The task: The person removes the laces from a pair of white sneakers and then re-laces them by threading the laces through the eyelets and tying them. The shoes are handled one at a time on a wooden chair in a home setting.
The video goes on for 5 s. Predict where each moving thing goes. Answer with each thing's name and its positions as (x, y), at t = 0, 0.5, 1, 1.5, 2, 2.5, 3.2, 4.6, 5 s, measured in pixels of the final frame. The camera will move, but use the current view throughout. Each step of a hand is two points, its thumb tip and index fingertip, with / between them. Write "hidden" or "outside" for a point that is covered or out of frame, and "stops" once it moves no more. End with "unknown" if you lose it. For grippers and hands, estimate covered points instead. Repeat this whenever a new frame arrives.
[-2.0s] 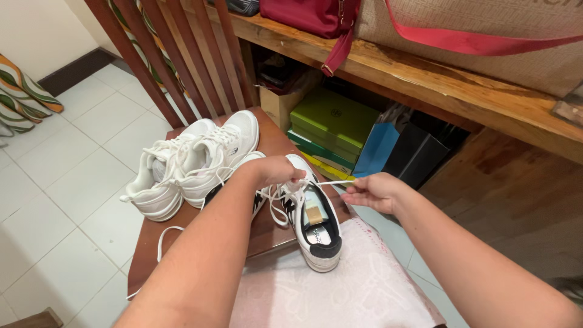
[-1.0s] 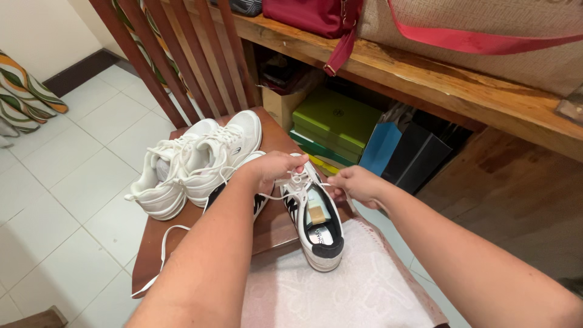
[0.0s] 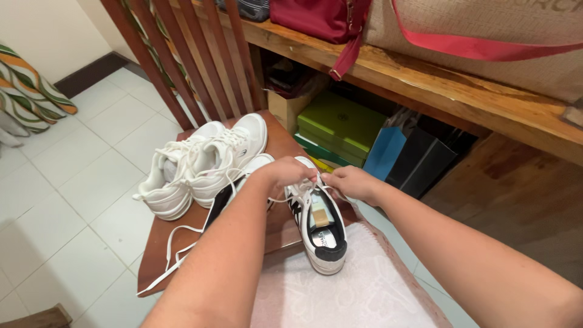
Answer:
white shoelace: (310, 187) (314, 184) (318, 186) (310, 186) (312, 185) (309, 186) (309, 188) (313, 171) (318, 183)
left hand: (315, 174)/(314, 182) (316, 199)/(297, 168) (310, 195)/(300, 179) (310, 198)/(307, 187) (307, 196)/(300, 198) (293, 190)/(294, 197) (291, 195)/(291, 202) (301, 177)/(295, 184) (309, 204)/(300, 201)
right hand: (325, 178)/(333, 194) (338, 178)/(339, 186) (361, 187)/(363, 193) (320, 185)/(330, 191) (327, 184)/(332, 190) (327, 183)/(331, 191) (332, 178)/(333, 190) (405, 82)/(405, 77) (352, 133)/(351, 132)

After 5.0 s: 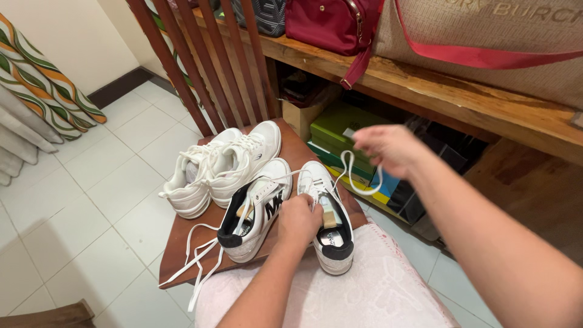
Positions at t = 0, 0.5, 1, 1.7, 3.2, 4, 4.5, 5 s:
white shoelace: (328, 186) (313, 188) (309, 191) (309, 192) (309, 190) (300, 201) (313, 189) (309, 199)
left hand: (319, 206)/(311, 203) (304, 204)/(303, 203) (301, 206)/(304, 210) (304, 205)/(304, 205) (305, 199)/(304, 206) (189, 218)/(187, 222) (305, 201)/(304, 198) (270, 210)/(266, 208)
right hand: (360, 138)/(359, 138) (319, 193)/(319, 191) (314, 197)/(318, 195) (315, 201)/(318, 201) (313, 203)/(318, 204) (316, 192)/(323, 198) (309, 174)/(317, 183) (325, 197)/(328, 192)

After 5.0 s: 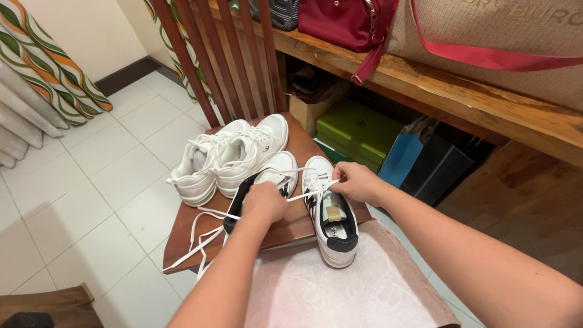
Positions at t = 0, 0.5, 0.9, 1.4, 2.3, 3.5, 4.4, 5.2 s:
white shoelace: (316, 190) (320, 182) (319, 185) (317, 189) (323, 183) (317, 170) (293, 168) (330, 185)
left hand: (277, 199)/(273, 198) (317, 189)/(308, 195) (308, 196)/(312, 199) (289, 203)/(293, 211) (316, 185)/(313, 189) (293, 164)/(299, 172) (315, 124)/(316, 119) (325, 184)/(322, 184)
right hand: (332, 189)/(336, 185) (331, 175)/(328, 167) (336, 188)/(337, 176) (336, 190)/(335, 183) (335, 199)/(333, 185) (425, 124)/(401, 136) (352, 82)/(311, 95) (342, 195)/(343, 188)

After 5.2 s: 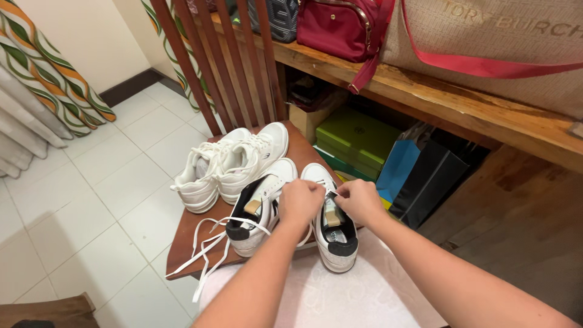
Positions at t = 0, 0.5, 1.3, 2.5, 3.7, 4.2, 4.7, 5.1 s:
white shoelace: (326, 189) (330, 184) (329, 182) (325, 185) (337, 194) (324, 191) (326, 189) (330, 190)
left hand: (321, 188)/(319, 188) (336, 195)/(335, 196) (338, 192)/(337, 192) (333, 194)/(330, 196) (330, 182)/(321, 193) (334, 173)/(333, 185) (327, 157)/(327, 172) (333, 171)/(330, 181)
right hand: (338, 198)/(339, 192) (345, 194)/(341, 193) (350, 192)/(345, 193) (342, 194)/(338, 195) (430, 210)/(426, 212) (336, 189)/(340, 197) (343, 194)/(347, 201) (361, 201)/(359, 206)

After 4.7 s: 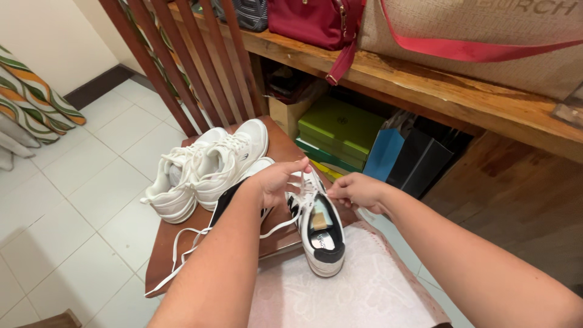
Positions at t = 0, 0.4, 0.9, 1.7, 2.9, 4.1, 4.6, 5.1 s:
white sneaker with black trim: (318, 220) (320, 218) (317, 218) (317, 219) (306, 220) stops
white shoelace: (309, 191) (314, 190) (314, 190) (310, 190) (311, 192) (320, 179) (311, 175) (321, 183)
left hand: (307, 158)/(308, 174) (315, 172)/(313, 182) (313, 201)/(302, 184) (306, 201)/(298, 197) (299, 196)/(288, 208) (317, 193)/(318, 180) (286, 187)/(282, 192) (312, 210)/(296, 190)
right hand: (327, 194)/(332, 201) (347, 200)/(345, 205) (372, 202)/(374, 206) (322, 190)/(331, 198) (338, 170)/(329, 181) (333, 166)/(321, 164) (380, 122)/(380, 115) (402, 99)/(398, 102)

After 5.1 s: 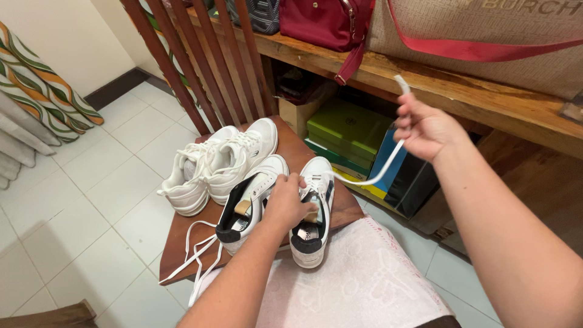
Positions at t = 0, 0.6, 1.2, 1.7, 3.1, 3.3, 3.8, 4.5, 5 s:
white shoelace: (326, 179) (304, 190) (305, 189) (299, 187) (293, 192) (293, 195) (300, 193) stops
left hand: (317, 204)/(302, 184) (298, 196)/(295, 196) (300, 195)/(296, 196) (285, 184)/(284, 189) (269, 193)/(266, 194) (256, 205)/(253, 202) (286, 205)/(278, 197) (305, 219)/(293, 208) (299, 220)/(289, 205)
right hand: (405, 99)/(401, 101) (310, 197)/(313, 194) (308, 198)/(310, 196) (305, 194)/(311, 200) (306, 181)/(313, 191) (310, 203)/(311, 191) (316, 206)/(319, 188) (316, 213)/(314, 202) (315, 203)/(319, 193)

